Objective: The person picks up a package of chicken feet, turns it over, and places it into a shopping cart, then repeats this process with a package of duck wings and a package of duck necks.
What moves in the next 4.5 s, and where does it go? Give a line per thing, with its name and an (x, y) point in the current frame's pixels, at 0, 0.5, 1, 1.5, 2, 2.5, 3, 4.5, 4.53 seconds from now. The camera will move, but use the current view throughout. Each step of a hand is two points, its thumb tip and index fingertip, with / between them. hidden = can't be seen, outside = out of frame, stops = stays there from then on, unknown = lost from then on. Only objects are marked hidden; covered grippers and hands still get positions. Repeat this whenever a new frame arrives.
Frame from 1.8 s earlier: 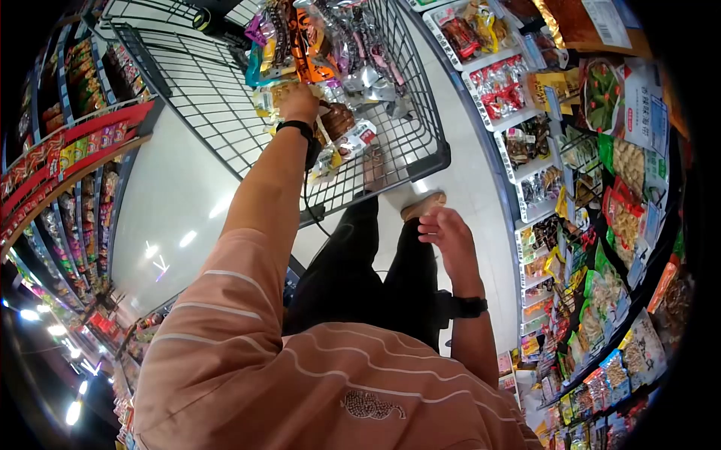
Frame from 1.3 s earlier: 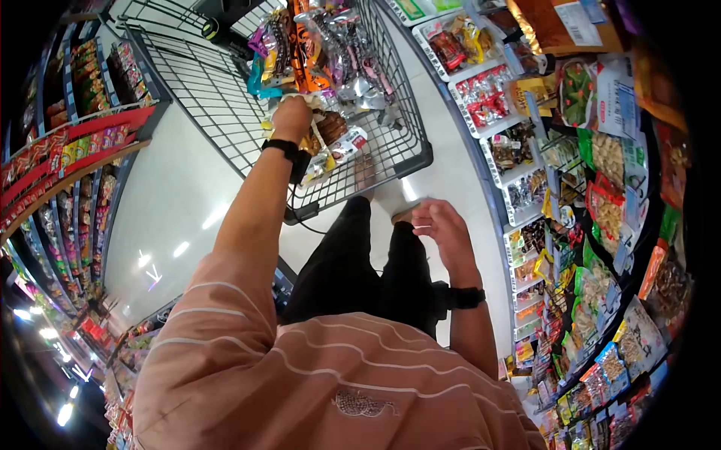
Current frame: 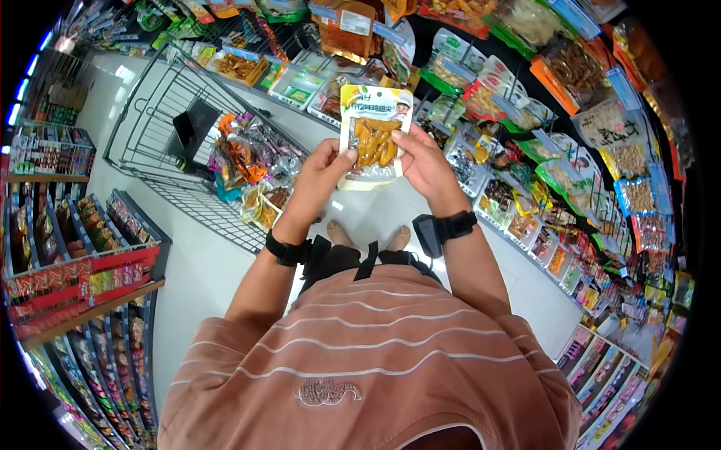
yellow and white chicken snack packet: (374, 137) (384, 145) (369, 160) (354, 163) (356, 174) (370, 197) (433, 253) (457, 266) (457, 266)
left hand: (353, 151)/(356, 150) (364, 156)/(367, 158) (354, 163)/(357, 168) (338, 165)/(341, 170) (341, 174)/(346, 176) (354, 200)/(356, 201) (424, 261)/(427, 251) (451, 264)/(454, 250) (452, 264)/(454, 250)
right hand: (397, 133)/(387, 117) (408, 141)/(398, 125) (391, 152)/(384, 144) (374, 155)/(368, 146) (375, 167)/(369, 158) (389, 195)/(380, 186) (450, 257)/(442, 242) (477, 270)/(468, 256) (477, 270)/(469, 257)

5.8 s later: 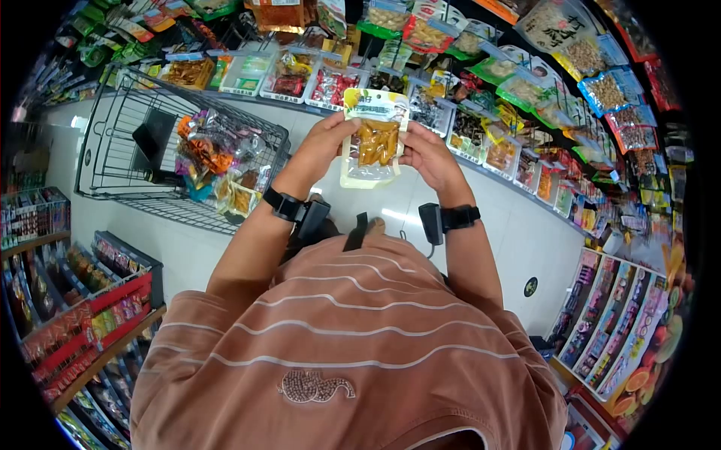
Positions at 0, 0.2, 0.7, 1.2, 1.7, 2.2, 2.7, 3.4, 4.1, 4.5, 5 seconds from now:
yellow and white chicken snack packet: (373, 138) (359, 129) (359, 130) (374, 149) (459, 178) (523, 229) (531, 215) (515, 208) (507, 197) (496, 192) (471, 177)
left hand: (356, 120)/(364, 119) (343, 112)/(352, 111) (345, 110)/(354, 112) (366, 129)/(374, 132) (456, 163)/(456, 159) (531, 217)/(528, 209) (531, 211)/(526, 210) (519, 211)/(511, 211) (505, 197)/(497, 198) (485, 190)/(479, 192) (453, 170)/(449, 175)
right hand: (402, 132)/(391, 126) (387, 121)/(376, 117) (383, 124)/(379, 122) (400, 143)/(394, 144) (481, 178)/(474, 177) (540, 227)/(533, 218) (544, 221)/(541, 213) (529, 215)/(522, 206) (524, 202)/(515, 193) (514, 194)/(504, 186) (493, 176)/(481, 168)

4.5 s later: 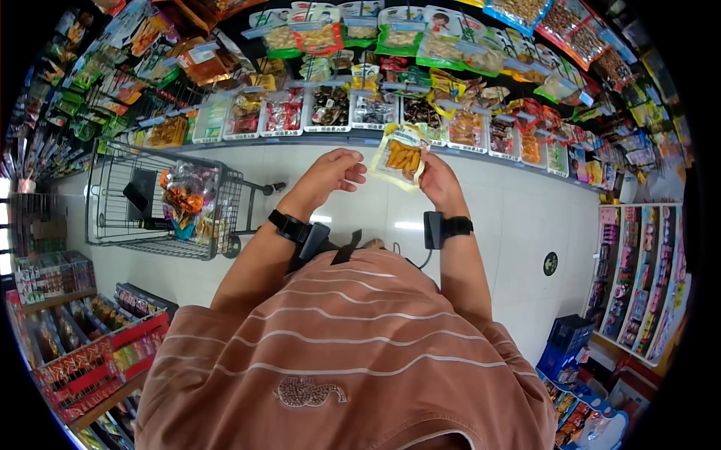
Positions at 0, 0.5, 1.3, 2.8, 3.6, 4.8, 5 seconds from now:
yellow and white chicken snack packet: (401, 156) (360, 150) (303, 141) (349, 127) (339, 124) (337, 98) (338, 95)
left hand: (357, 155)/(362, 160) (314, 148)/(322, 155) (278, 132)/(287, 138) (341, 115)/(345, 119) (331, 112)/(334, 114) (326, 91)/(327, 91) (326, 89)/(328, 88)
right hand: (423, 151)/(412, 147) (381, 140)/(370, 137) (322, 133)/(319, 132) (363, 123)/(359, 126) (353, 120)/(350, 120) (348, 102)/(346, 102) (347, 96)/(347, 96)

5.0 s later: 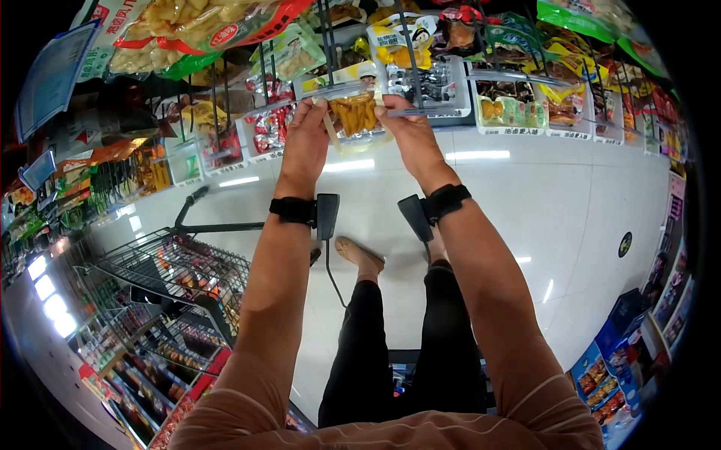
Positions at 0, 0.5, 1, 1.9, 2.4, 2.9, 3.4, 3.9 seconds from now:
yellow and white chicken snack packet: (353, 109) (347, 103) (335, 75) hidden hidden hidden hidden hidden
yellow and white chicken snack packet: hidden hidden hidden hidden (234, 312) (224, 317) (159, 359) (158, 413)
left hand: (320, 102)/(323, 98) (319, 95)/(322, 85) (313, 121)/(317, 116) (150, 337)/(152, 329) (229, 316)/(230, 316) (223, 324)/(223, 325) (161, 371)/(163, 370) (140, 398)/(143, 394)
right hand: (377, 108)/(374, 102) (373, 100)/(369, 96) (366, 74)/(365, 66) (264, 315)/(273, 311) (216, 334)/(222, 332) (210, 338)/(217, 335) (165, 366)/(170, 357) (162, 416)/(136, 406)

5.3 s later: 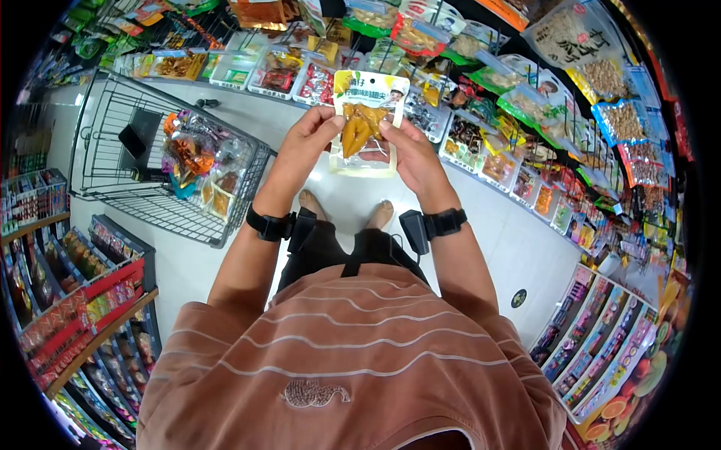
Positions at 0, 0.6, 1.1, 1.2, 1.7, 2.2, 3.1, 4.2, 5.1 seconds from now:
yellow and white chicken snack packet: (367, 124) (392, 131) (402, 129) (403, 130) (397, 118) (402, 97) (408, 84) hidden hidden
yellow and white chicken snack packet: hidden hidden hidden hidden hidden hidden hidden (213, 194) (196, 143)
left hand: (338, 119)/(343, 118) (383, 121)/(388, 125) (407, 122)/(418, 130) (401, 121)/(411, 131) (390, 105)/(387, 107) (395, 84)/(395, 87) (375, 119)/(369, 116) (219, 199)/(215, 200) (167, 153)/(175, 147)
right hand: (387, 122)/(374, 116) (396, 142)/(401, 125) (395, 146)/(412, 124) (400, 141)/(412, 125) (406, 118)/(401, 116) (412, 97)/(407, 98) (418, 90)/(416, 93) (281, 164)/(279, 169) (229, 158)/(203, 132)

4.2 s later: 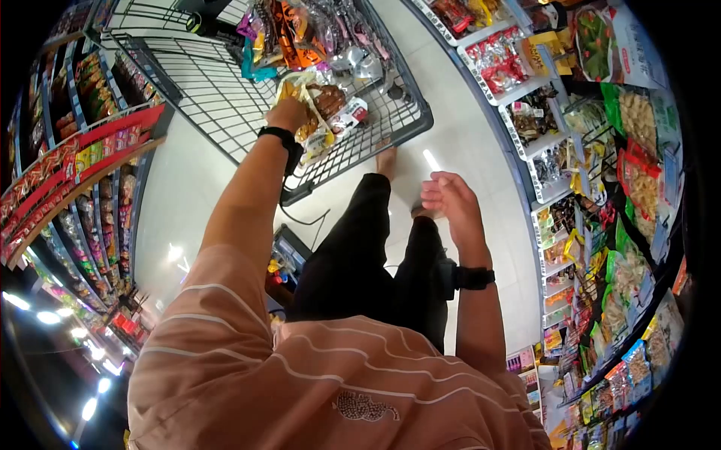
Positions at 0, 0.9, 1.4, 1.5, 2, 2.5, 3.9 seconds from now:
yellow and white chicken snack packet: (297, 103) (453, 227) (584, 348) (586, 350) (585, 350) (570, 331) (566, 179)
left hand: (304, 115)/(295, 111) (353, 196)/(391, 190) (596, 372)/(594, 340) (596, 368)/(592, 340) (593, 359)/(592, 345) (584, 323)/(580, 316) (572, 165)/(569, 166)
right hand: (444, 179)/(432, 177) (477, 298)/(519, 287) (602, 343)/(598, 319) (602, 349)/(598, 327) (600, 352)/(600, 331) (587, 338)/(585, 319) (576, 192)/(569, 184)

